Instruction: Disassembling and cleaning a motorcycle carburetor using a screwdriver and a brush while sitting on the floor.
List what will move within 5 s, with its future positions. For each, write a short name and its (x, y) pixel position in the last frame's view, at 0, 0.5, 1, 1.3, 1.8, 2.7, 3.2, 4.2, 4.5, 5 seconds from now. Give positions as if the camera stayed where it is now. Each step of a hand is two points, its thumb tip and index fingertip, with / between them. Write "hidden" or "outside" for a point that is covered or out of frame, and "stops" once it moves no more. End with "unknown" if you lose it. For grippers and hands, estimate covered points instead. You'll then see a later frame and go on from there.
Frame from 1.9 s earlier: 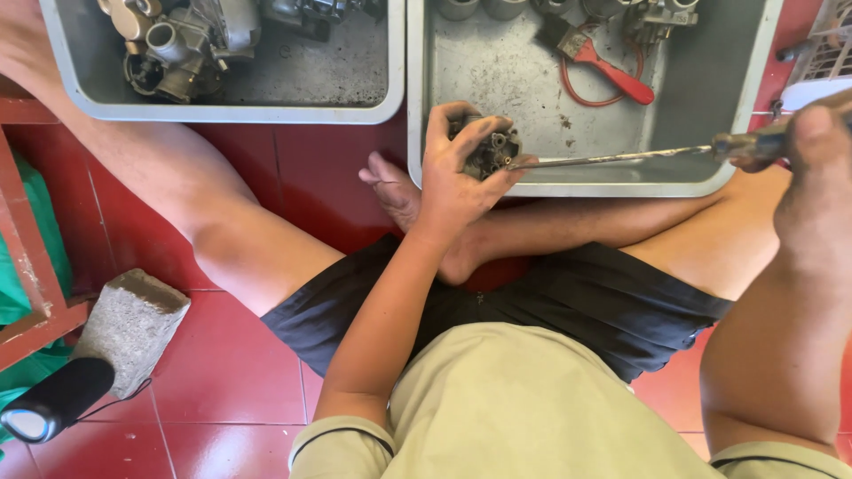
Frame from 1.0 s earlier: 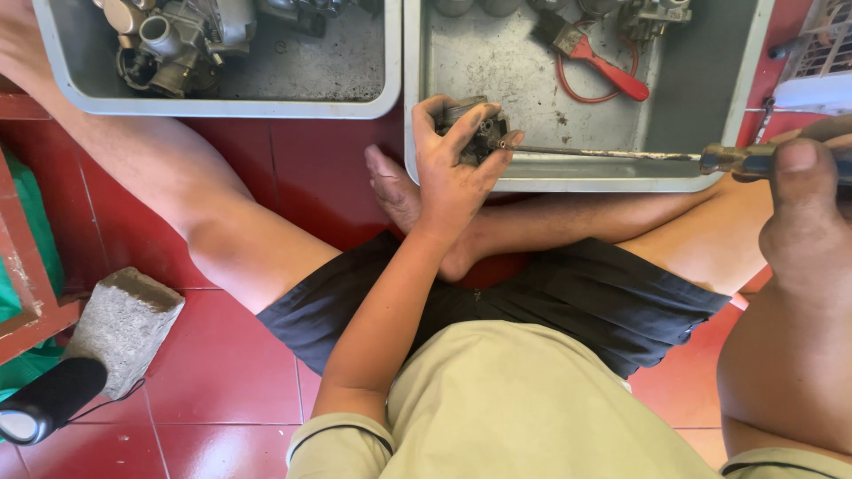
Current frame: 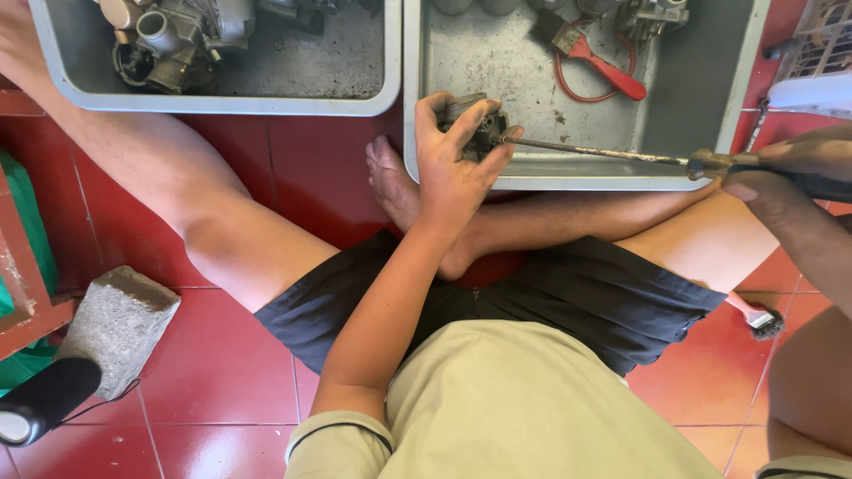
metal carburetor body: (477, 128) (482, 132) (482, 135) (483, 137) (480, 138) (481, 139) (480, 138) (484, 152) stops
long dark-handled screwdriver: (684, 162) (681, 171) (656, 196) (651, 204) (644, 207) (633, 204) (631, 202) (630, 203) (627, 212) (622, 221)
left hand: (511, 150)/(494, 103) (509, 156)/(504, 112) (508, 162)/(510, 121) (508, 163)/(508, 124) (505, 164)/(504, 125) (505, 162)/(505, 127) (502, 161)/(500, 125) (490, 182)/(505, 135) (491, 173)/(503, 143) (494, 175)/(505, 141)
right hand: (724, 184)/(710, 168) (708, 195)/(699, 154) (701, 212)/(677, 194) (683, 222)/(672, 199) (673, 229)/(668, 204) (660, 220)/(653, 196) (657, 226)/(652, 197) (681, 217)/(651, 186) (661, 235)/(644, 203) (657, 247)/(631, 213)

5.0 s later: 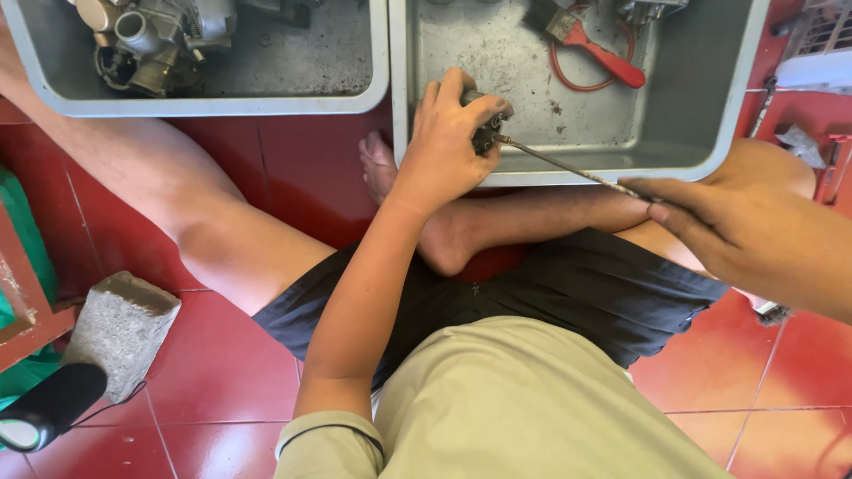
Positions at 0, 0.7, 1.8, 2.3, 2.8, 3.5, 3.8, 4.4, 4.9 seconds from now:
long dark-handled screwdriver: (628, 192) (620, 177) (597, 177) (591, 180) (589, 180) (600, 187) (598, 186) stops
right hand: (666, 218)/(639, 183) (678, 206)/(628, 173) (648, 217)/(610, 169) (638, 225)/(602, 170) (628, 210)/(582, 168) (630, 211)/(592, 179) (628, 209)/(588, 179) (625, 209)/(588, 178) (618, 210)/(590, 193)

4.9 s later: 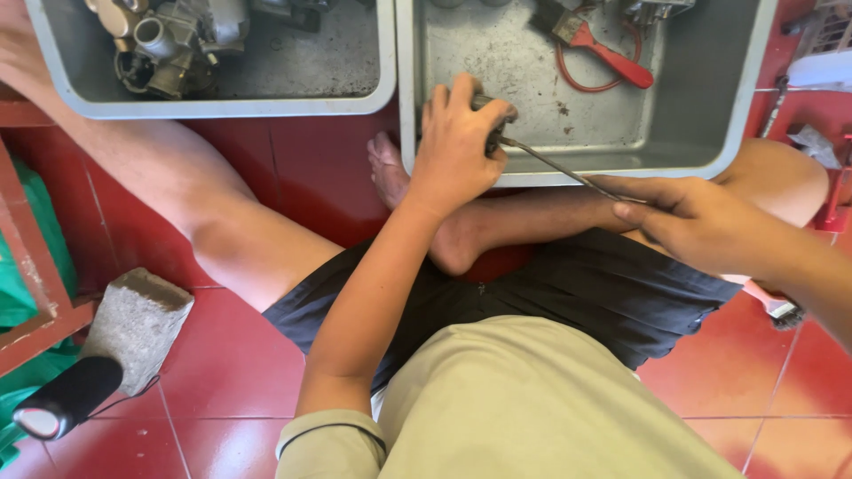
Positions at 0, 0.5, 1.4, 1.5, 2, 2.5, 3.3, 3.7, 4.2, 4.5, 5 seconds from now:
metal carburetor body: (490, 128) (470, 146) (482, 240) (484, 245) (483, 246) (479, 245) (478, 248) (474, 255) (457, 271) (448, 277) (439, 276)
long dark-handled screwdriver: (604, 192) (633, 148) (626, 205) (624, 211) (626, 218) (619, 224) (611, 230) (607, 241) (633, 243) (636, 245) (628, 252)
left hand: (491, 148)/(507, 114) (484, 158)/(484, 107) (497, 256)/(516, 223) (502, 262)/(521, 227) (501, 264)/(520, 233) (497, 263)/(516, 232) (499, 257)/(516, 233) (494, 270)/(515, 250) (488, 285)/(494, 284) (485, 292)/(480, 293) (475, 293)/(473, 278)
right hand: (630, 214)/(602, 197) (658, 174)/(650, 146) (641, 200)/(647, 198) (633, 212)/(639, 212) (636, 217)/(644, 215) (623, 231)/(630, 222) (624, 243)/(623, 230) (620, 250)/(622, 240) (647, 244)/(673, 248) (655, 245)/(659, 246) (646, 253)/(665, 250)

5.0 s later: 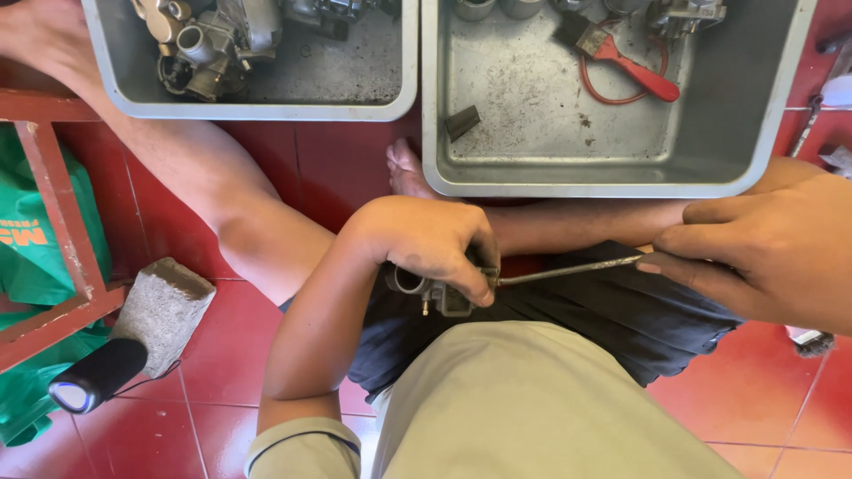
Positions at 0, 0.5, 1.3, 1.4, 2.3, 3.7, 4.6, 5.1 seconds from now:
metal carburetor body: (445, 283) (452, 278) (466, 161) (469, 169) (474, 149) (505, 140) (488, 132) (492, 130)
long dark-handled screwdriver: (639, 257) (638, 253) (641, 169) (612, 173) (585, 120) (559, 89) stops
red-handled paintbrush: (616, 57) (616, 57) (616, 57) (616, 57) (616, 57) (600, 70) (583, 139) (580, 136)
left hand: (480, 300)/(479, 284) (486, 284)/(478, 261) (498, 167)/(474, 121) (504, 173)/(476, 127) (515, 146)/(476, 114) (536, 161)/(488, 105) (522, 142)/(481, 85) (521, 142)/(477, 82)
right hand: (657, 257)/(679, 254) (659, 248)/(690, 249) (657, 190)/(644, 186) (599, 207)/(593, 191) (575, 140)/(577, 140) (605, 97)/(582, 85) (562, 114)/(565, 151) (559, 109)/(555, 132)

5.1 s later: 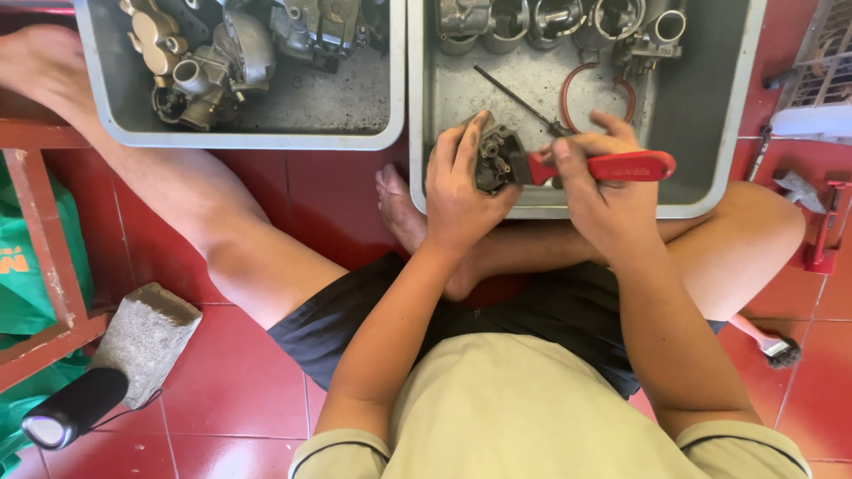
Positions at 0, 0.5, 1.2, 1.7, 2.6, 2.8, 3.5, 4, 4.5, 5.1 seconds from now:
metal carburetor body: (495, 157) (496, 144) (449, 129) (501, 150) (504, 159) (507, 160) (510, 154) (773, 207) (802, 322) (820, 328)
long dark-handled screwdriver: (549, 124) (549, 124) (566, 124) (723, 151) (667, 159) (668, 157) (653, 129) (824, 267) (764, 343) hidden
red-handled paintbrush: (579, 166) (605, 111) (561, 95) stops
left hand: (520, 170)/(485, 113) (519, 161)/(463, 100) (435, 146)/(415, 114) (519, 174)/(507, 115) (518, 186)/(508, 122) (521, 190)/(518, 122) (526, 180)/(514, 120) (777, 251)/(819, 169) (791, 347)/(833, 309) (803, 352)/outside
right hand: (559, 142)/(554, 162) (617, 88)/(603, 109) (591, 147)/(598, 137) (816, 147)/(807, 126) (728, 135)/(747, 123) (715, 138)/(742, 119) (659, 155)/(681, 138) (851, 322)/(845, 314) (757, 359)/(755, 356) (760, 301)/(767, 293)

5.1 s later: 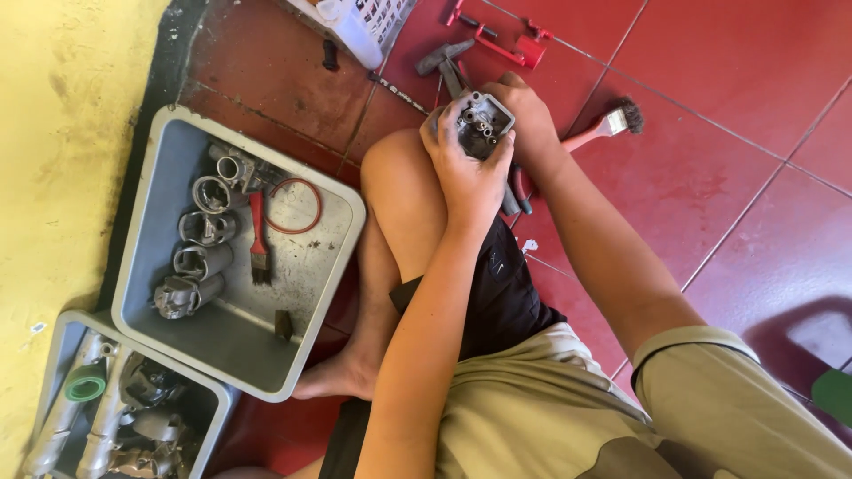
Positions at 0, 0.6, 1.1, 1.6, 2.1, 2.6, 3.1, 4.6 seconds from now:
metal carburetor body: (482, 125) (482, 126) (462, 165) (249, 354) (264, 350) (264, 343) (266, 340) (272, 320)
small red screwdriver: hidden hidden (509, 55) (236, 302) (240, 326) (247, 351) (241, 366) (251, 343)
left hand: (510, 138)/(469, 96) (503, 148)/(476, 99) (493, 174)/(446, 133) (276, 344)/(218, 346) (287, 342)/(227, 355) (288, 331)/(226, 351) (290, 329)/(227, 354) (292, 317)/(247, 317)
right hand: (484, 117)/(480, 104) (503, 109)/(502, 103) (500, 81)/(499, 79) (253, 335)/(195, 266) (238, 330)/(220, 312) (250, 349)/(218, 348) (249, 364)/(224, 362) (259, 354)/(241, 344)

